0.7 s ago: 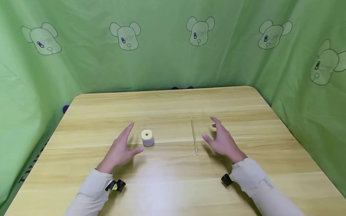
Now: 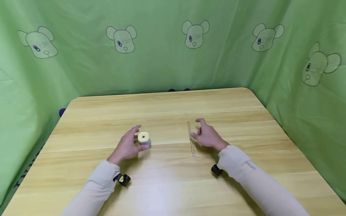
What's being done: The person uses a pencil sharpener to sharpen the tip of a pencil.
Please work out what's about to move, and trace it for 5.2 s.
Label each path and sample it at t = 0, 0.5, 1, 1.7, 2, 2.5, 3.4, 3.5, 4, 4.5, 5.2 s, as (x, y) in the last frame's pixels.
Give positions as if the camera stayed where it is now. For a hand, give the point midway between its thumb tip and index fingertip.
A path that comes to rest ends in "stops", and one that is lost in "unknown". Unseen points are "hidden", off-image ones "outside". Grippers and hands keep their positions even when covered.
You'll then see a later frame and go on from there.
purple pencil sharpener with yellow lid: (144, 140) (144, 140) (145, 140) (145, 139) (145, 140) (145, 138) (145, 135) (145, 134) (146, 133) (149, 131) (151, 130)
wooden pencil: (190, 137) (190, 137) (191, 137) (193, 137) (193, 136) (195, 134) (196, 128) (197, 127) (197, 125) (194, 124) (188, 126)
left hand: (154, 135) (157, 136) (157, 137) (157, 140) (158, 140) (157, 138) (158, 137) (157, 137) (158, 135) (161, 133) (162, 131)
right hand: (201, 127) (198, 132) (198, 136) (201, 138) (205, 137) (205, 136) (206, 129) (206, 128) (206, 126) (203, 125) (198, 126)

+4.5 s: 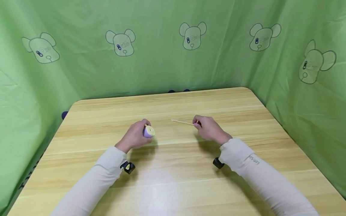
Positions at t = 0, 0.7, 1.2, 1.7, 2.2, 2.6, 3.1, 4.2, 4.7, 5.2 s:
wooden pencil: (192, 124) (186, 126) (184, 127) (181, 128) (180, 130) (179, 130) (178, 131) (176, 126) stops
left hand: (160, 133) (162, 132) (164, 131) (165, 131) (166, 132) (168, 133) (168, 133) (166, 129) stops
right hand: (202, 124) (196, 126) (194, 127) (191, 128) (189, 129) (189, 130) (187, 130) (190, 126) (192, 125) (193, 124)

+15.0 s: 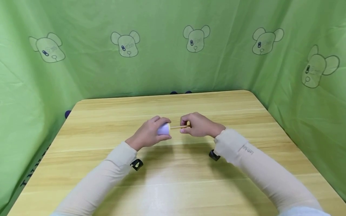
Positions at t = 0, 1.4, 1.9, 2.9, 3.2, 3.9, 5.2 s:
purple pencil sharpener with yellow lid: (163, 129) (159, 124) (159, 126) (158, 128) (158, 126) (158, 123) (159, 126)
right hand: (189, 130) (191, 119) (190, 123) (186, 128) (187, 128) (190, 119) (192, 125)

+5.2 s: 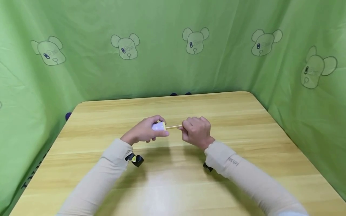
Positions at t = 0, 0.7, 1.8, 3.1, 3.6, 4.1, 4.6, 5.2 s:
left hand: (176, 129) (176, 130) (172, 132) (173, 130) (173, 126) (174, 123) stops

